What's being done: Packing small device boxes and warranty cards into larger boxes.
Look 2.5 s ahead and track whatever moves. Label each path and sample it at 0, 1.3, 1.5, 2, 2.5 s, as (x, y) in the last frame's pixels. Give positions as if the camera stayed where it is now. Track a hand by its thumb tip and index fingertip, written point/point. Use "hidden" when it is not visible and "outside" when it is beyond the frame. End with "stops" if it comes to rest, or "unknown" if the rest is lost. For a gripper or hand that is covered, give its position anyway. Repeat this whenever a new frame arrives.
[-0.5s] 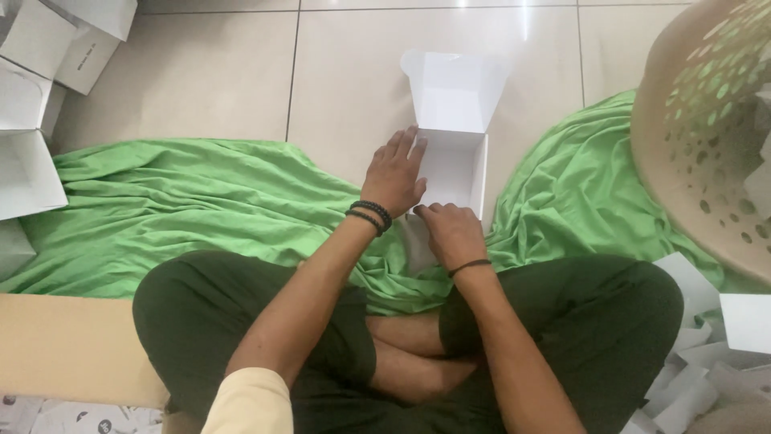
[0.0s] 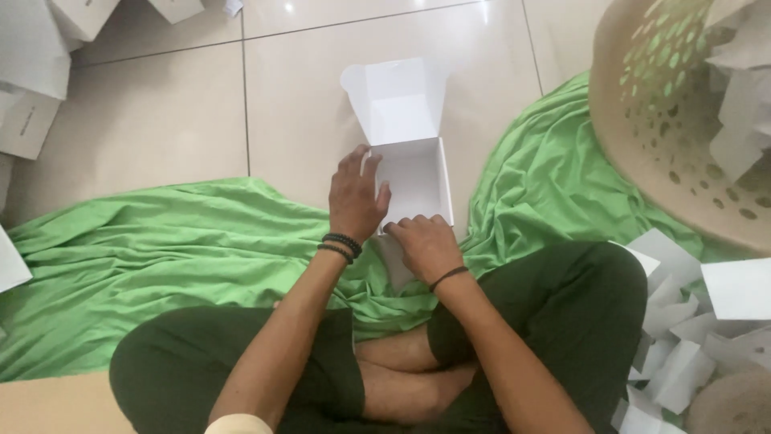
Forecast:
left hand: (385, 187)/(377, 156) (407, 187)/(410, 153) (221, 243)/(231, 210) outside outside
right hand: (409, 241)/(392, 233) (415, 219)/(416, 192) (258, 286)/(245, 257) outside outside

